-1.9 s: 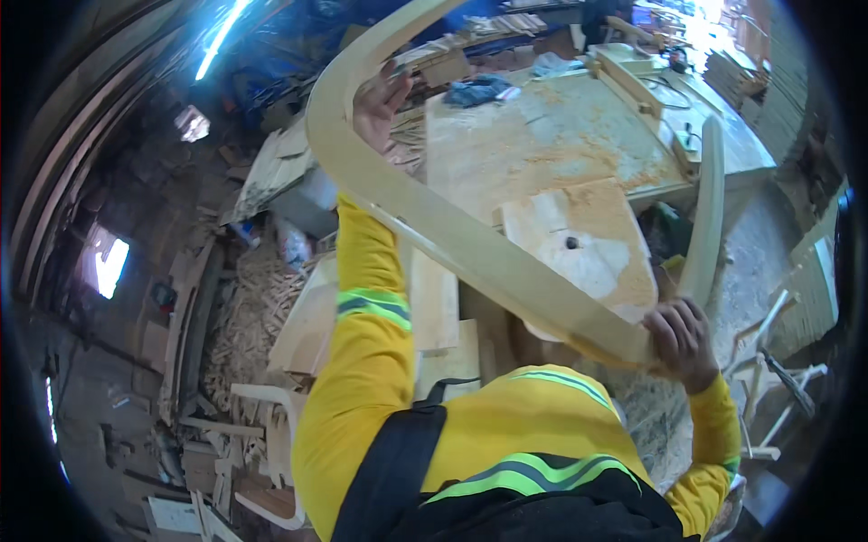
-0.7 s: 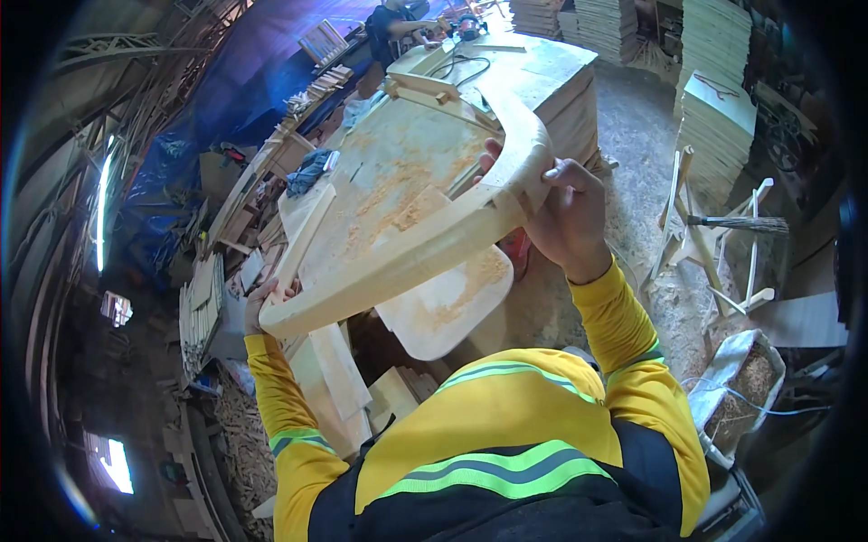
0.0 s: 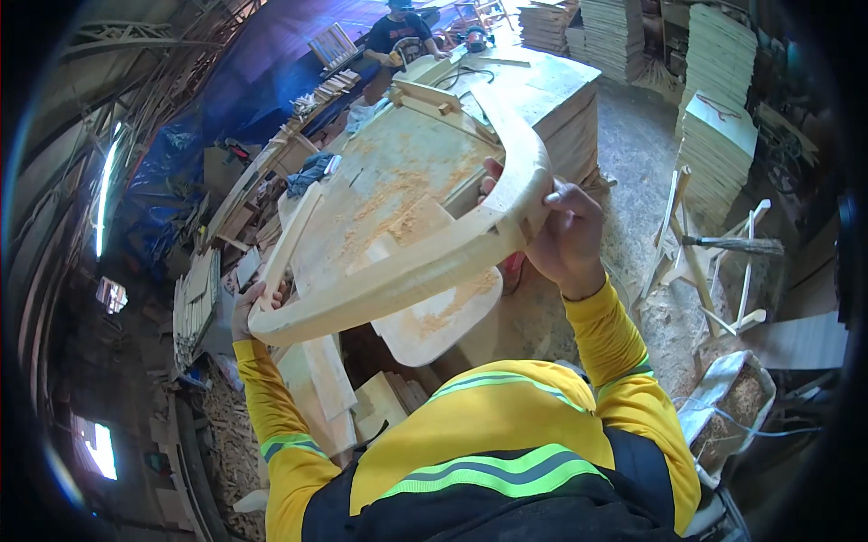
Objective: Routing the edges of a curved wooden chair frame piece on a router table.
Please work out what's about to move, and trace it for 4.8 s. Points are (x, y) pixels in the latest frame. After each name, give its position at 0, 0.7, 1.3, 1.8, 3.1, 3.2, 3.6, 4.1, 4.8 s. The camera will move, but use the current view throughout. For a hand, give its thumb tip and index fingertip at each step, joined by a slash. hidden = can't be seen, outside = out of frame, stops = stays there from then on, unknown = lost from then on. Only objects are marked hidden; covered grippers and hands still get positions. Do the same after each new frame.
U-shaped wooden chair frame piece: (387, 285) (409, 317) (407, 338) (393, 353) (381, 335) (379, 335) (407, 307) (434, 301) (507, 240)
left hand: (258, 282)/(280, 284) (252, 317)/(259, 303) (250, 341)/(250, 322) (256, 340)/(269, 326) (240, 333)/(262, 331) (240, 332)/(261, 329) (240, 317)/(257, 314) (228, 283)/(258, 265) (301, 166)/(333, 161)
right hand: (555, 196)/(509, 149) (563, 192)/(514, 171) (558, 194)/(508, 177) (542, 217)/(494, 174) (560, 190)/(504, 165) (562, 188)/(507, 163) (576, 162)/(541, 154) (618, 178)/(588, 164) (629, 250)/(611, 236)

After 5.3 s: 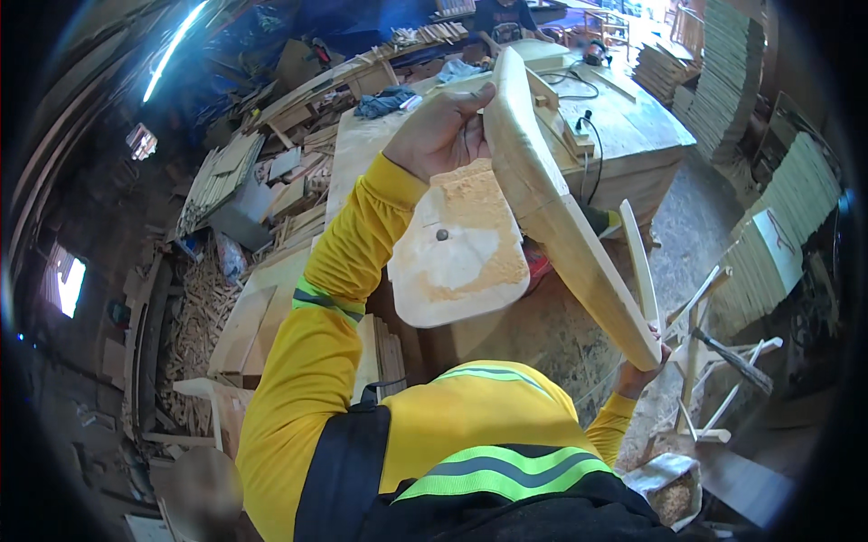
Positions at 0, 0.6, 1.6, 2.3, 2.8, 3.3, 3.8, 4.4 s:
U-shaped wooden chair frame piece: (586, 268) (569, 315) (600, 248) (509, 229) (441, 298) (376, 361) (340, 373) (359, 363)
left hand: (485, 83)/(515, 96) (489, 91)/(519, 107) outside (405, 22)/(473, 4) (350, 240)/(371, 241) (300, 335)/(303, 339) (288, 348)/(284, 349) (291, 338)/(279, 339)
right hand: (665, 347)/(658, 330) (684, 372)/(680, 325) (658, 222)/(674, 199) (502, 270)/(566, 163) (513, 343)/(523, 215) (431, 309)/(449, 236) (415, 310)/(435, 273) (428, 309)/(445, 285)

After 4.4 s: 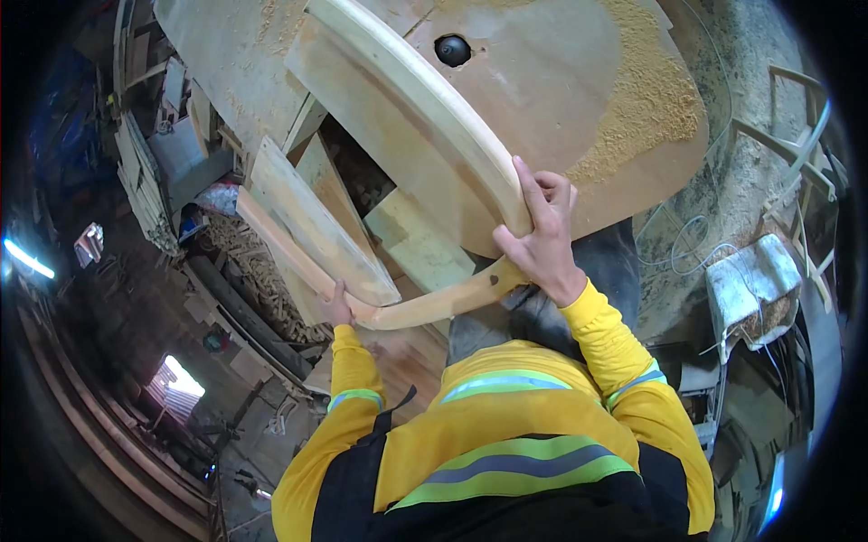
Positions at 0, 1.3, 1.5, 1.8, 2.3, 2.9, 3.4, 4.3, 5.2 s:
U-shaped wooden chair frame piece: (442, 304) (441, 296) (442, 295) (442, 294) (440, 292) (436, 287) (429, 279) (421, 268) (417, 264)
left hand: (341, 281)/(331, 284) (341, 281)/(323, 285) (341, 280)/(324, 284) (341, 280)/(326, 282) (340, 278)/(328, 279) (337, 275)/(322, 277) (334, 270)/(322, 269) (329, 262)/(313, 261) (323, 260)/(310, 258)
right hand: (509, 229)/(520, 162) (512, 199)/(506, 157) (513, 197)/(507, 153) (514, 196)/(506, 152) (513, 197)/(504, 153) (500, 189)/(494, 140) (482, 174)/(477, 128) (470, 153)/(464, 110) (456, 141)/(452, 99)

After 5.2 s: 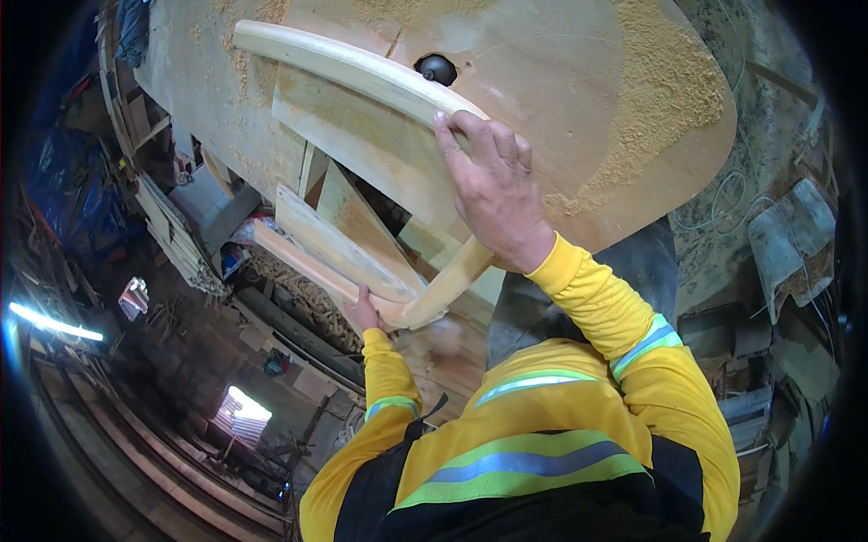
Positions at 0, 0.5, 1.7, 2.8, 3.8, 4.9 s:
U-shaped wooden chair frame piece: (452, 282) (448, 277) (433, 269) (408, 252) outside outside
left hand: (363, 285)/(350, 285) (360, 284)/(350, 282) (352, 278)/(344, 279) (353, 286)/(348, 289) (336, 511)/(326, 490) unknown
right hand: (461, 166)/(445, 123) (451, 159)/(437, 115) (425, 145)/(406, 101) (390, 228)/(401, 190) outside outside

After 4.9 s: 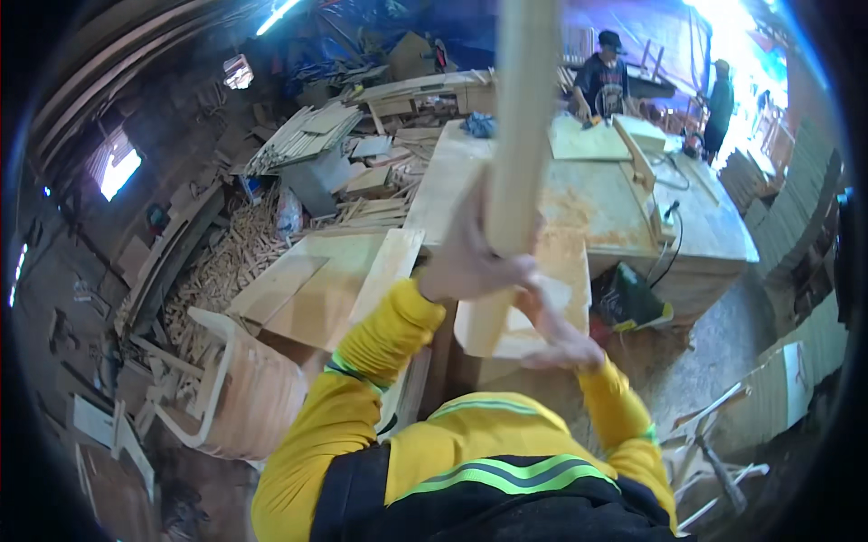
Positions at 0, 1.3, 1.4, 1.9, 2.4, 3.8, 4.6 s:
U-shaped wooden chair frame piece: (488, 314) (513, 445) (516, 448) (519, 442) (516, 450) (509, 440) (508, 440)
left hand: (524, 260)/(507, 173) (478, 292)/(468, 293) (483, 296)/(471, 299) (492, 310)/(483, 303) (495, 310)/(489, 295) (499, 303)/(493, 292) (500, 305)/(495, 292)
right hand: (512, 364)/(510, 280) (653, 400)/(639, 418) (651, 403)/(637, 420) (653, 412)/(639, 427) (657, 424)/(645, 437) (650, 425)/(636, 439) (650, 428)/(636, 439)

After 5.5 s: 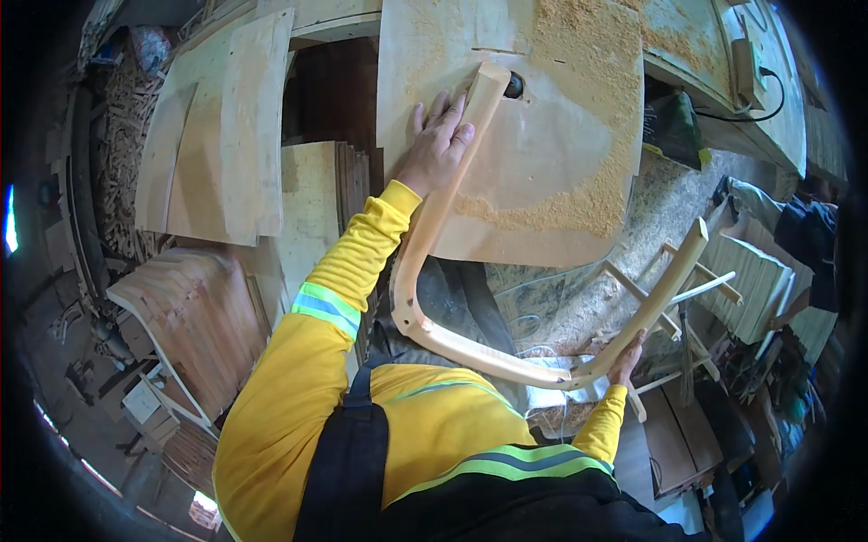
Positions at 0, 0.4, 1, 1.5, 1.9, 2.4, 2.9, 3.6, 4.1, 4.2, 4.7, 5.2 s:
U-shaped wooden chair frame piece: (486, 359) (487, 356) (492, 343) (496, 331) (499, 320) (510, 306) (514, 289) (516, 275) (512, 276) (509, 276) (515, 273) (516, 262)
left hand: (473, 130)/(462, 97) (472, 119)/(462, 87) (483, 97)/(471, 67) (490, 77)/(479, 49) (499, 63)/(489, 35) (514, 44)/(506, 18) (531, 26)/(524, 2) (533, 16)/(529, 1) (457, 109)/(454, 76) (452, 115)/(452, 85) (456, 109)/(459, 80) (460, 90)/(466, 65)
right hand: (639, 336)/(627, 329) (646, 328)/(627, 327) (653, 317)/(633, 317) (659, 307)/(638, 307) (661, 302)/(638, 304) (666, 294)/(643, 296) (669, 290)/(644, 293) (672, 287)/(644, 290) (668, 286)/(640, 291) (667, 286)/(641, 290) (669, 282)/(643, 285) (669, 276)/(643, 277)

